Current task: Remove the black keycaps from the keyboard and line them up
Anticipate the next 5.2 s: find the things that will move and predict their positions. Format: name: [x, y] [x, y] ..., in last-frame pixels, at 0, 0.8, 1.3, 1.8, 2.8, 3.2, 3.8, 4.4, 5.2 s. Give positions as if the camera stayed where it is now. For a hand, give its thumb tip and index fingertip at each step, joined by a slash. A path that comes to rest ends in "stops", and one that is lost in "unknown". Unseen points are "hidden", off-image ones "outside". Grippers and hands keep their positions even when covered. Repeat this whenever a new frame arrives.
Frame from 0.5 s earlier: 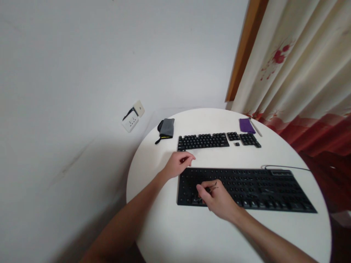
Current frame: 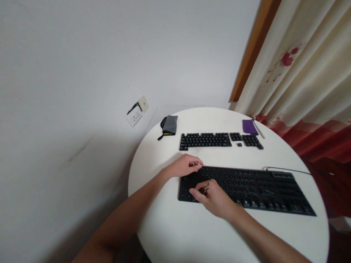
wire keycap puller: [203, 191] [204, 190] [213, 180] [221, 175] [219, 169] [222, 172] [221, 174] [222, 174] [225, 173]
small black keycap: [195, 198] [195, 198] [198, 184] [204, 169] [203, 163] [187, 145] [190, 150] stops
left hand: [200, 167]/[203, 168] [201, 167]/[203, 168] [201, 164]/[203, 166] [206, 170]/[209, 168] [206, 166]/[210, 163] [190, 145]/[190, 143] [193, 152]/[193, 150] [190, 150]/[191, 138] [190, 150]/[189, 137]
right hand: [191, 189]/[196, 203] [197, 184]/[195, 198] [206, 172]/[203, 185] [213, 168]/[206, 173] [216, 164]/[210, 170] [215, 165]/[209, 172] [214, 168]/[209, 174] [214, 168]/[209, 174] [218, 166]/[211, 172]

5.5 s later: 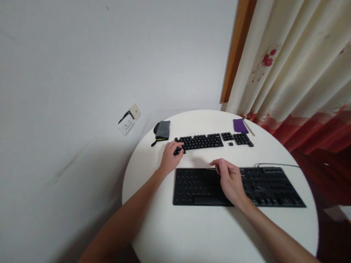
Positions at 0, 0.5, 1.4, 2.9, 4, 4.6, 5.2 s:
wire keycap puller: [219, 169] [210, 189] [211, 205] [234, 179] [225, 185] [205, 153] [210, 152]
black spacebar keycap: [208, 200] [208, 200] [207, 200] [228, 168] [207, 178] [199, 156] [199, 155]
left hand: [182, 150]/[185, 145] [199, 172]/[204, 174] [200, 173]/[203, 175] [196, 205]/[199, 206] [202, 179]/[205, 175] [172, 145]/[177, 148] [173, 145]/[178, 148]
right hand: [220, 161]/[210, 167] [208, 186]/[206, 190] [207, 203]/[208, 200] [228, 167]/[226, 173] [215, 185]/[212, 181] [201, 157]/[201, 155] [205, 158]/[214, 157]

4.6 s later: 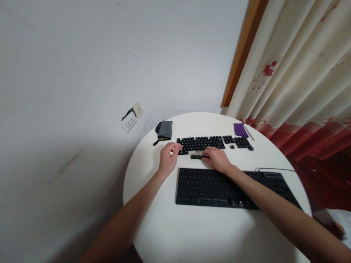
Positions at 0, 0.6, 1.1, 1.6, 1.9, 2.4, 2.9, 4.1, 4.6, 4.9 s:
wire keycap puller: [207, 155] [211, 154] [208, 151] [208, 151] [208, 150] [207, 150] [207, 149] [226, 153] [253, 167] [270, 185]
black spacebar keycap: [201, 157] [201, 156] [200, 155] [200, 153] [199, 152] stops
left hand: [178, 145]/[182, 148] [178, 145]/[182, 148] [190, 156]/[187, 164] [192, 159]/[193, 163] [191, 159]/[193, 159] [191, 159]/[193, 159] [190, 159]/[192, 157] [169, 154]/[172, 149] [169, 153]/[172, 150] [177, 150]/[180, 149]
right hand: [203, 158]/[203, 157] [206, 159]/[215, 158] [205, 156]/[213, 157] [205, 156]/[212, 156] [205, 155]/[211, 155] [205, 155]/[211, 155] [205, 154]/[211, 154] [220, 154]/[226, 159] [250, 165]/[247, 174] [276, 172]/[257, 177]

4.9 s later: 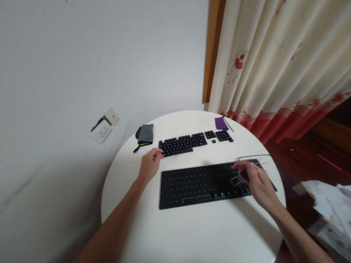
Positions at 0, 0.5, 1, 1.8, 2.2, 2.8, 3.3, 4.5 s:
wire keycap puller: [245, 175] [236, 183] [242, 186] [236, 186] [233, 188] [238, 189] [230, 191] [218, 164]
small black keycap: [215, 196] [215, 196] [215, 196] [215, 196] [215, 196] [215, 196] [215, 196] [204, 169]
left hand: [159, 154]/[163, 152] [188, 168]/[191, 159] [193, 164]/[195, 156] [192, 164]/[193, 158] [192, 164]/[193, 158] [194, 165]/[196, 164] [196, 169]/[199, 169] [197, 168]/[204, 160]
right hand: [248, 162]/[235, 169] [235, 177]/[230, 181] [241, 180]/[237, 184] [235, 180]/[230, 184] [232, 182]/[227, 187] [233, 183]/[234, 191] [221, 187]/[221, 194] [213, 159]/[213, 167]

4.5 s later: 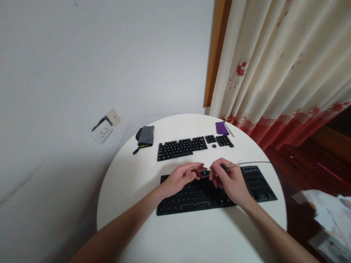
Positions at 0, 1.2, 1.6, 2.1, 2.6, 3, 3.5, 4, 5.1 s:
wire keycap puller: [218, 169] [204, 165] [198, 165] [204, 152] [201, 151] [199, 149] [200, 149] [232, 158] [202, 152]
small black keycap: [204, 174] [192, 168] [192, 164] [200, 157] [198, 155] [196, 152] stops
left hand: [198, 173]/[204, 165] [192, 170]/[195, 167] [192, 168]/[191, 165] [181, 156]/[186, 160] [181, 156]/[186, 162] [182, 157]/[186, 163] [181, 158]/[186, 163] [192, 169]/[193, 176] [192, 170]/[194, 176]
right hand: [213, 164]/[213, 172] [201, 161]/[199, 168] [196, 168]/[191, 165] [203, 159]/[202, 159] [200, 157]/[203, 158] [199, 155]/[201, 155] [200, 153]/[200, 154] [232, 150]/[223, 154] [201, 154]/[197, 155]

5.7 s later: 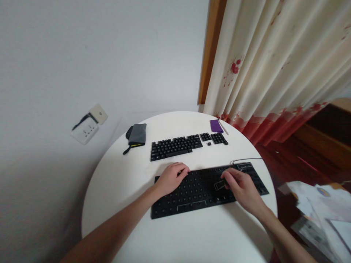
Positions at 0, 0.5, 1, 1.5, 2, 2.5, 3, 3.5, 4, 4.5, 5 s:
wire keycap puller: [229, 182] [232, 195] [232, 193] [229, 185] [198, 160] [199, 166] [200, 164] [196, 166] [195, 166] [196, 165] [201, 150]
small black keycap: [218, 199] [218, 199] [219, 199] [215, 189] [187, 166] [190, 169] [187, 167] [186, 167] [186, 167] [187, 168] [198, 154]
left hand: [188, 169]/[190, 176] [189, 169]/[190, 175] [189, 169]/[189, 176] [191, 171]/[194, 173] [187, 166]/[191, 163] [190, 169]/[191, 166] [188, 169]/[190, 166] [189, 170]/[187, 165] [189, 171]/[187, 167] [189, 170]/[188, 166] [178, 158]/[182, 165]
right hand: [225, 173]/[222, 181] [224, 189]/[223, 199] [225, 189]/[223, 199] [227, 176]/[223, 185] [193, 155]/[193, 163] [195, 162]/[193, 169] [197, 160]/[196, 169] [192, 167]/[187, 167] [190, 170]/[188, 169] [190, 170]/[190, 171] [200, 157]/[200, 155]

